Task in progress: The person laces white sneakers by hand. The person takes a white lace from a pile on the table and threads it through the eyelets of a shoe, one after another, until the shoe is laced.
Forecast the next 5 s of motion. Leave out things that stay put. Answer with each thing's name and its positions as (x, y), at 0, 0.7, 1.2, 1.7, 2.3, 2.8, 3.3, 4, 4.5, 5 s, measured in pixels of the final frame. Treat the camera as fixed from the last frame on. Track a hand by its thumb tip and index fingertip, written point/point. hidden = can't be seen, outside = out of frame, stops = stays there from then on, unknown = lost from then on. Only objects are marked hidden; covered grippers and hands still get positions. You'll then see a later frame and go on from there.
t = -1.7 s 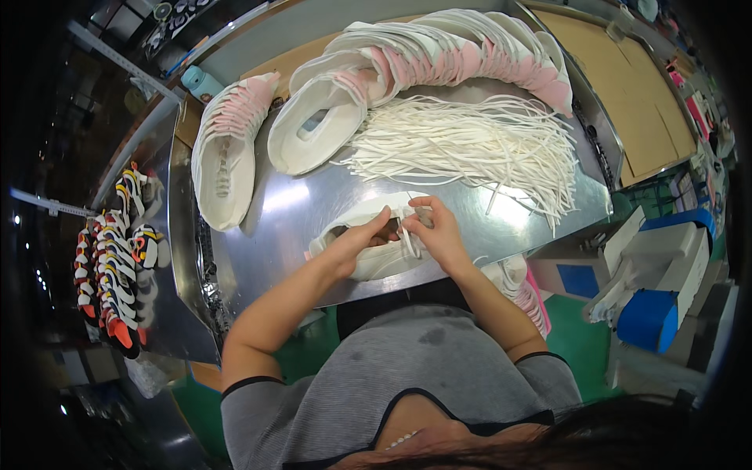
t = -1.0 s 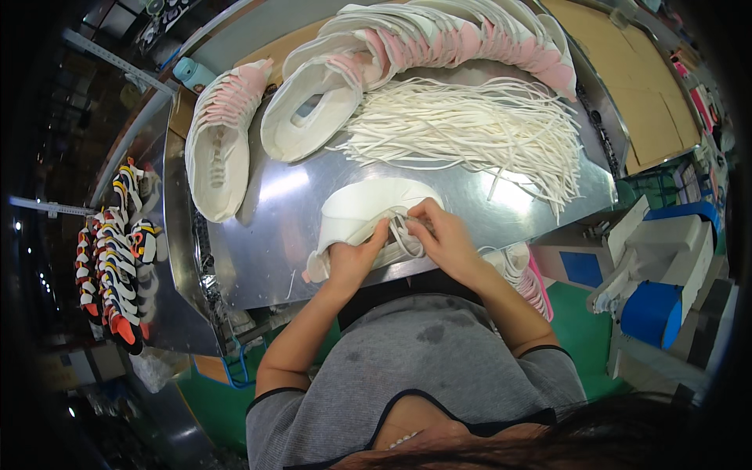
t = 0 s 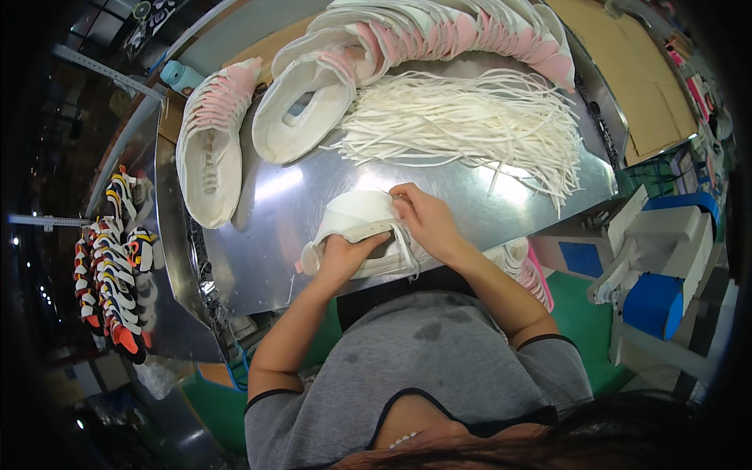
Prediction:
white sneaker upper with pink heel tab: (367, 229) (359, 233) (369, 228) (375, 228) (368, 239) (369, 241) (372, 244) (374, 239) (381, 236) (378, 232)
white shoelace: (403, 243) (396, 239) (390, 236) (387, 234) (378, 252) (377, 248) (395, 243) (388, 249) (398, 243) (394, 237)
small metal lacing hook: (401, 197) (403, 231) (404, 255) hidden hidden hidden (397, 215) (400, 237) (433, 239) (417, 254)
left hand: (389, 234)/(382, 220) (346, 273)/(341, 267) (373, 250)/(362, 244) (386, 261)/(380, 254) (377, 271)/(373, 270) (371, 260)/(364, 259) (383, 251)/(358, 214) (377, 243)/(364, 223) (379, 241)/(367, 216) (382, 274)/(370, 244)
right hand: (395, 202)/(394, 192) (384, 186)/(388, 174) (402, 259)/(405, 249) (390, 254)/(394, 244) (386, 251)/(383, 244) (371, 233)/(365, 217) (382, 225)/(381, 219) (398, 244)/(404, 234) (423, 249)/(431, 238) (409, 261)/(417, 248)

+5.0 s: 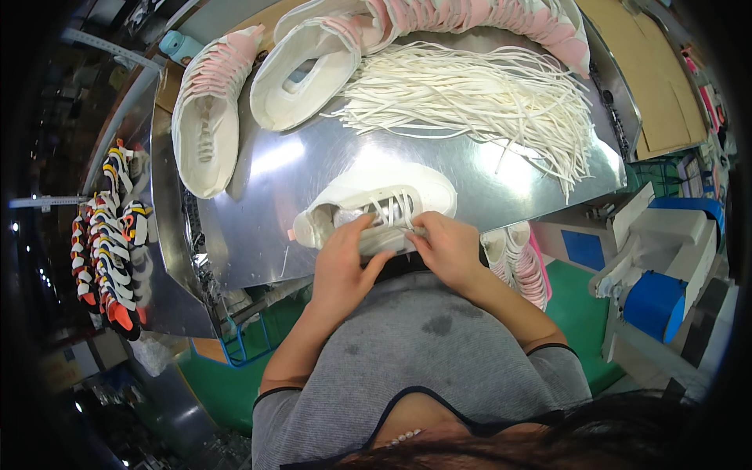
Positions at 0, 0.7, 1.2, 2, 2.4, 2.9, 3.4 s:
white sneaker upper with pink heel tab: (378, 206) (356, 162) (369, 188) (373, 187) (375, 195) (373, 201) (362, 203)
white shoelace: (395, 211) (389, 179) (392, 194) (398, 187) (402, 192) (392, 218) (395, 218)
small metal lacing hook: (418, 231) (420, 191) (420, 193) (421, 216) (411, 211) (414, 195) (418, 177)
left hand: (380, 250)/(370, 217) (373, 207)/(367, 204) (378, 212)/(380, 192) (392, 210)/(378, 202) (399, 224)/(390, 217) (388, 233)/(386, 231) (388, 232)/(387, 228)
right hand: (410, 238)/(419, 224) (398, 194)/(398, 187) (402, 200)/(399, 192) (418, 219)/(424, 213) (408, 213)/(416, 208) (406, 222)/(392, 205) (400, 187)/(395, 174)

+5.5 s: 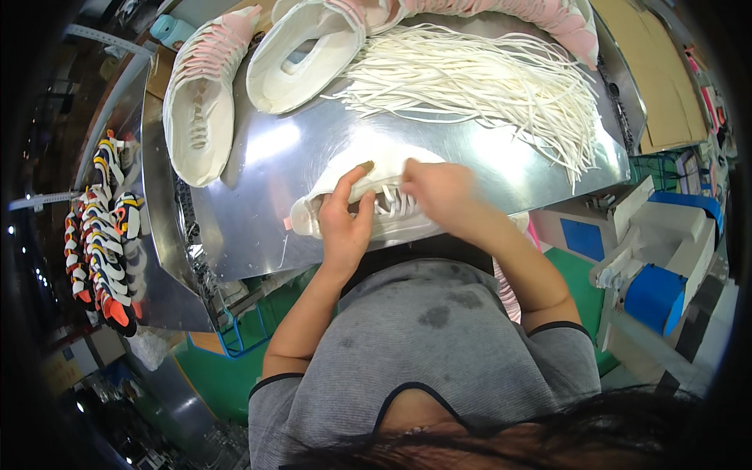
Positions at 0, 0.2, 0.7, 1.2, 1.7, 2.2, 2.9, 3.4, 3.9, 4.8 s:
white sneaker upper with pink heel tab: (376, 195) (378, 193) (381, 191) (390, 178) (387, 186) (379, 186) (383, 186) (387, 225) (385, 217) (378, 218)
white shoelace: (396, 203) (395, 199) (390, 205) (389, 207) (399, 192) (392, 178) (396, 183) (407, 217) (401, 217) (421, 205)
small metal lacing hook: hidden (414, 179) (415, 220) (415, 268) (423, 218) (414, 195) (422, 179) (428, 169) (430, 223) (447, 196)
left hand: (372, 193)/(364, 169) (380, 191)/(361, 163) (385, 202)/(370, 165) (380, 167)/(369, 148) (381, 217)/(375, 194) (386, 213)/(375, 198) (390, 222)/(390, 208) (378, 235)/(391, 232) (370, 231)/(383, 221) (377, 215)/(393, 208)
right hand: (406, 189)/(407, 178) (405, 183)/(406, 171) (401, 200)/(393, 191) (399, 271)/(391, 270) (407, 221)/(407, 218) (393, 197)/(395, 186) (399, 208)/(407, 207) (413, 172)/(417, 162) (420, 224)/(421, 210) (439, 197)/(440, 185)

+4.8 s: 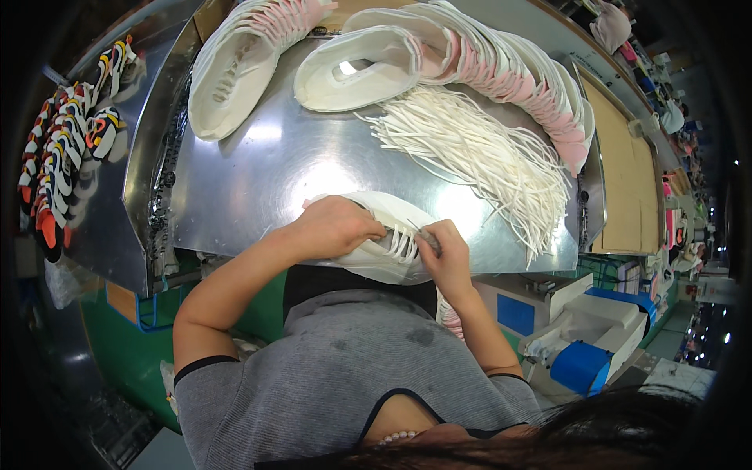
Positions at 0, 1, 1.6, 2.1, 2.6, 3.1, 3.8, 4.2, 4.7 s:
white sneaker upper with pink heel tab: (378, 237) (372, 229) (216, 88) (231, 78) stops
white sneaker upper with pink heel tab: (356, 69) (356, 69) (356, 69) (356, 72) (332, 197) (326, 211) (356, 197) (355, 204) (359, 210)
white shoelace: (398, 241) (385, 237) (293, 150) (223, 83) stops
white shoelace: hidden hidden hidden hidden (571, 215) (373, 241) (391, 229) (388, 233) (387, 237)
small metal lacing hook: (429, 240) (438, 234) (413, 157) (430, 109) (411, 149) (390, 194) (412, 218) (406, 222) (416, 231)
left hand: (366, 236)/(382, 234) (326, 257)/(307, 224) (257, 87)/(245, 64) (301, 96)/(289, 91) (404, 245)/(411, 219) (317, 194)/(306, 192) (377, 192)/(390, 198) (380, 208)/(384, 209) (380, 219)/(381, 211)
right hand: (421, 238)/(426, 229) (428, 228)/(428, 226) (408, 158)/(410, 145) (422, 109)/(426, 104) (602, 232)/(604, 227) (372, 196)/(371, 190) (390, 214)/(405, 202) (389, 222)/(405, 211) (406, 229)/(406, 224)

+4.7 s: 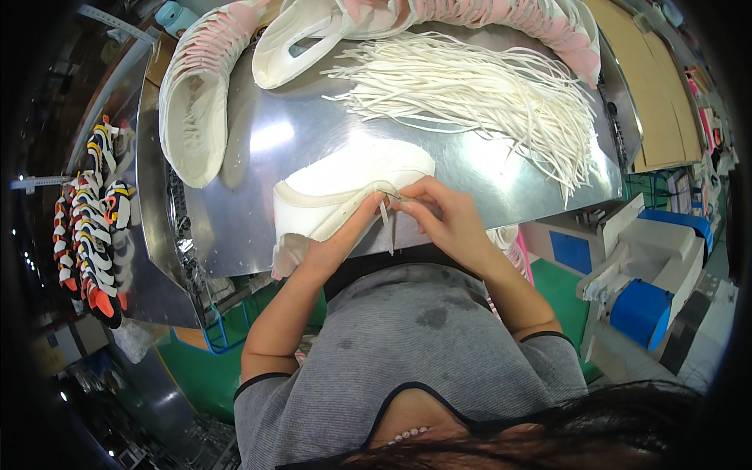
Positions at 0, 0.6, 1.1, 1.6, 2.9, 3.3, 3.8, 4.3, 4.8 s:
white sneaker upper with pink heel tab: (349, 200) (348, 197) (335, 178) (287, 97) (350, 182) (351, 189) (337, 201) (328, 201) (340, 189)
white shoelace: (389, 217) (384, 218) (385, 199) (356, 169) (378, 183) (382, 184) (372, 190) (370, 224) (382, 231)
small metal lacing hook: (417, 203) (457, 153) (439, 144) hidden (407, 197) (390, 193) (436, 183) (486, 173) (424, 175)
left hand: (376, 201)/(378, 190) (362, 207)/(367, 199) (355, 219)/(347, 205) (289, 153)/(284, 133) (373, 178)/(364, 183) (374, 200)/(371, 189) (361, 214)/(359, 188) (350, 232)/(357, 218) (362, 207)/(360, 205)
right hand: (405, 204)/(405, 199) (437, 174)/(447, 149) (415, 154)/(422, 140) (421, 262)/(425, 258) (400, 200)/(404, 196) (394, 199)/(401, 193) (381, 202)/(391, 185) (446, 186)/(457, 165) (386, 196)/(413, 165)

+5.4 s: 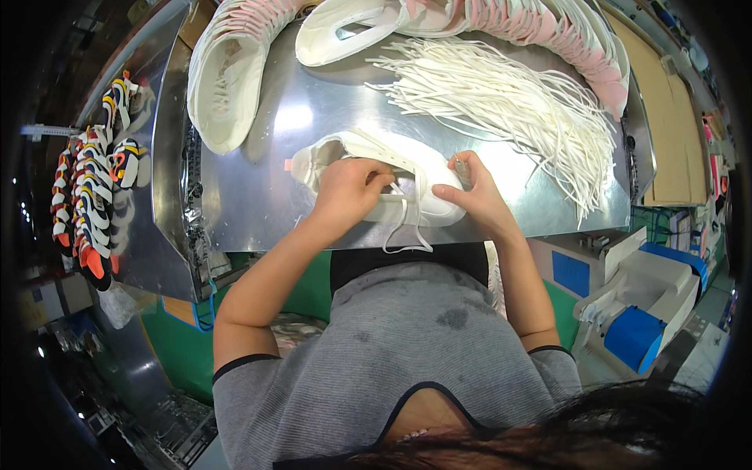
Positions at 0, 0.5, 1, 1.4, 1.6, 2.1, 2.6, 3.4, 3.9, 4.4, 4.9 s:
white sneaker upper with pink heel tab: (382, 176) (411, 178) (407, 157) (411, 161) (411, 156) (405, 163) (426, 163) (413, 170) (415, 180) (403, 181) (402, 179)
white shoelace: (407, 217) (333, 172) (409, 169) (414, 174) (397, 153) (370, 148) (452, 179) (436, 186) (435, 200) (443, 203) (349, 181)
small metal lacing hook: (462, 172) (496, 177) (458, 168) (470, 165) (480, 145) (474, 144) (480, 162) (455, 164) (451, 158) (447, 152) (447, 137)
left hand: (384, 181)/(383, 180) (222, 160)/(222, 158) (386, 159)/(379, 158) (385, 159)/(381, 159) (337, 142)/(342, 140) (283, 154)/(285, 146) (433, 169)/(434, 153) (424, 162)/(413, 160) (427, 179)/(422, 163) (430, 187)/(423, 166) (255, 221)/(242, 209)
right hand: (433, 186)/(448, 170) (473, 188)/(484, 175) (444, 172)/(453, 155) (456, 166)/(460, 155) (467, 149)/(474, 140) (467, 145)/(472, 141) (458, 166)/(455, 160) (441, 167)/(452, 153) (436, 178)/(442, 173) (442, 158)/(441, 146) (443, 143)/(448, 132)

